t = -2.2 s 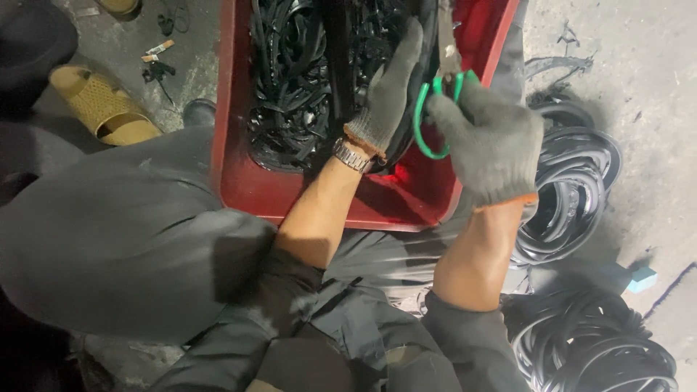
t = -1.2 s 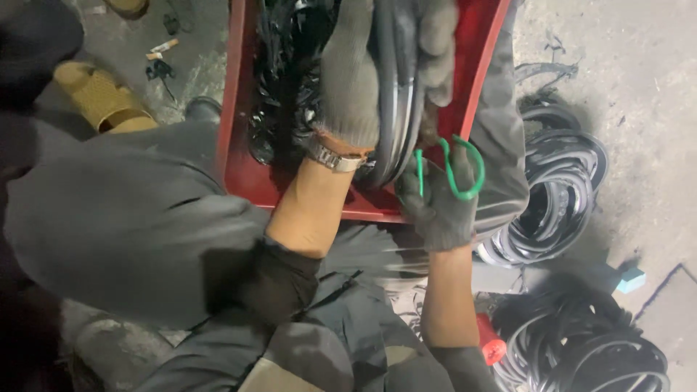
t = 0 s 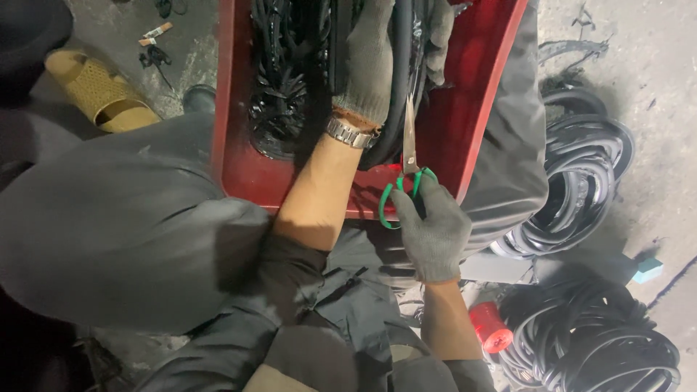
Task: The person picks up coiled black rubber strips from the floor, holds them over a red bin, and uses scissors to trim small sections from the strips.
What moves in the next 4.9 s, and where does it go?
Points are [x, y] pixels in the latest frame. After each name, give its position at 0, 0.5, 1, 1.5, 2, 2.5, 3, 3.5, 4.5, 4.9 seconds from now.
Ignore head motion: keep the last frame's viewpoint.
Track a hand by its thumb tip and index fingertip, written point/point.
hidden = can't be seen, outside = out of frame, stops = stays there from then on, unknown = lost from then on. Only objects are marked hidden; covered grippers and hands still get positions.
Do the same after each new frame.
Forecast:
green-handled scissors: [409, 166] [407, 166] [421, 157] [424, 178] [414, 194] [412, 193] [411, 194] [408, 204] [404, 197] [431, 198]
coiled black rubber strip: [405, 71] [407, 72] [410, 74] [411, 79] [414, 79] [414, 80] [412, 80] [415, 82] [414, 80] [422, 82]
left hand: outside/[436, 24] outside/[420, 26] [389, 8]/[423, 45] [393, 2]/[429, 28] [397, 4]/[432, 29] [396, 1]/[427, 24] outside/[429, 21] [399, 6]/[426, 26] [397, 5]/[422, 24] [395, 1]/[432, 28]
right hand: [397, 193]/[417, 173] [391, 189]/[412, 177] [407, 183]/[419, 168] [419, 205]/[424, 187] [419, 215]/[393, 217] [389, 220]/[397, 212] [388, 219]/[395, 216] [388, 228]/[392, 225] [405, 224]/[390, 217] [423, 230]/[434, 209]

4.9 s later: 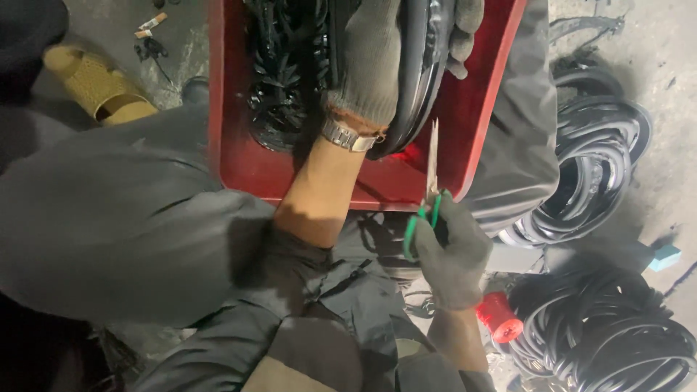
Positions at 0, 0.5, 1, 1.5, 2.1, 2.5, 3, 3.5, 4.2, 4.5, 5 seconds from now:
green-handled scissors: [431, 188] [418, 159] [417, 151] [423, 139] [419, 162] [412, 173] [416, 159] [420, 152] [434, 126] [441, 110] [453, 80]
left hand: outside/[430, 9] outside/[425, 1] outside/[432, 5] outside/[448, 13] outside outside outside/[431, 10] outside/[444, 12] outside/[458, 9] outside/[462, 7] outside
right hand: [423, 221]/[434, 199] [401, 185]/[425, 166] [400, 174]/[421, 156] [405, 165]/[427, 151] [406, 188]/[427, 173] [398, 197]/[420, 179] [398, 185]/[421, 167] [401, 176]/[429, 163] [415, 157]/[442, 146] [422, 144]/[449, 134] [434, 121]/[466, 102]

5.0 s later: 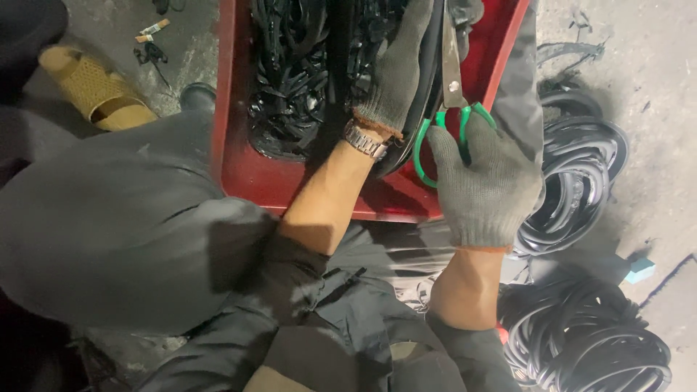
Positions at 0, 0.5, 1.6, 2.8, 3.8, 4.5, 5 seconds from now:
green-handled scissors: [453, 93] [467, 60] outside [450, 169] [417, 181] [425, 182] [424, 170]
coiled black rubber strip: [429, 78] [435, 78] [443, 70] [435, 83] [423, 73] [428, 85] [426, 87]
left hand: [426, 8]/[453, 13] [434, 4]/[459, 2] [435, 12]/outside outside outside/[474, 12] outside/[467, 28] [419, 13]/[462, 30]
right hand: [435, 130]/[465, 113] [451, 101]/[475, 88] [484, 12]/[513, 13] [404, 198]/[414, 180] [407, 210]/[427, 191] [418, 209]/[428, 189] [406, 197]/[430, 185]

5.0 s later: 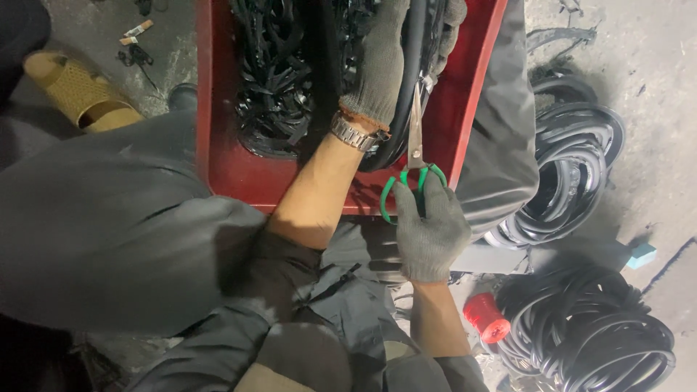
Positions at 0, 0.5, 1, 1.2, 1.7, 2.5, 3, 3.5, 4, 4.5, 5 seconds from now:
green-handled scissors: [416, 157] [419, 148] [422, 130] [427, 121] [433, 103] [450, 50] [454, 21] [431, 138] [452, 174] [410, 180] [429, 167]
coiled black rubber strip: [414, 71] [416, 72] [413, 70] [414, 71] [416, 70] [420, 66] [419, 63] [405, 70] [443, 65] [404, 73] [413, 70]
left hand: outside/[448, 10] outside/[446, 5] outside outside outside/[444, 18] outside outside outside outside/[486, 1] outside/[430, 14] outside/[438, 15]
right hand: [398, 185]/[423, 172] [402, 176]/[427, 162] [405, 163]/[432, 148] [409, 154]/[432, 142] [416, 138]/[439, 124] [436, 91]/[460, 85] [450, 66]/[464, 60] [430, 176]/[444, 149] [437, 203]/[452, 181] [408, 212]/[415, 193] [420, 198]/[434, 176]

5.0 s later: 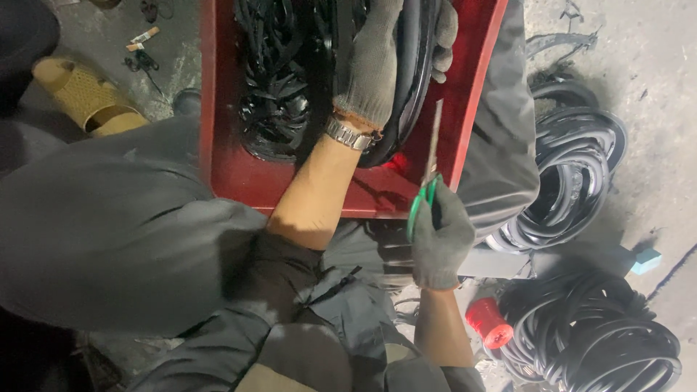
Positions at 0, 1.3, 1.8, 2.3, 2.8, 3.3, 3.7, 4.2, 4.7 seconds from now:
green-handled scissors: [431, 169] [419, 156] [424, 143] [420, 158] [420, 150] [422, 141] [428, 128] [438, 105] [450, 77]
left hand: outside/[437, 18] outside/[443, 23] outside/[448, 29] outside/[441, 24] outside/[441, 23] outside/[442, 25] outside/[442, 28] outside/[448, 39] outside/[453, 24]
right hand: [422, 200]/[436, 178] [403, 181]/[428, 165] [406, 171]/[435, 156] [411, 184]/[435, 167] [404, 177]/[432, 163] [407, 167]/[434, 153] [412, 156]/[439, 140] [421, 137]/[451, 121] [433, 118]/[464, 92]

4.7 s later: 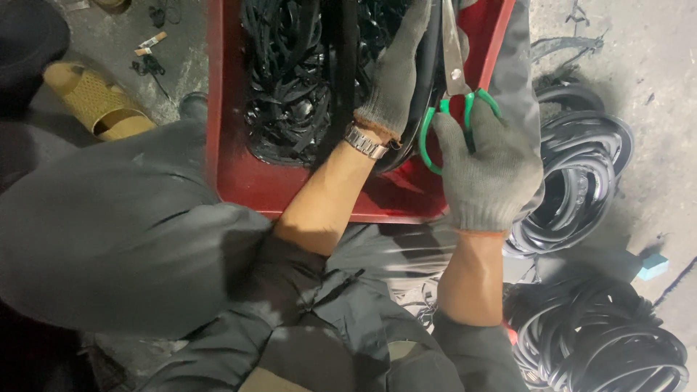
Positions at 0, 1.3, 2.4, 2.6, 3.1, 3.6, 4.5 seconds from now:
green-handled scissors: [456, 79] [509, 7] [431, 159] [431, 183] [422, 171] [422, 163] [426, 147]
coiled black rubber strip: [427, 78] [434, 72] [399, 81] [436, 78] [425, 82] stops
left hand: outside/[459, 27] [422, 11]/[454, 35] outside [438, 5]/outside outside/[452, 36] outside/[451, 32] outside/[451, 33]
right hand: [440, 120]/[470, 94] [511, 28]/[504, 20] [421, 186]/[414, 172] [422, 214]/[425, 188] [406, 199]/[431, 184] [407, 189]/[430, 175] [409, 175]/[433, 162]

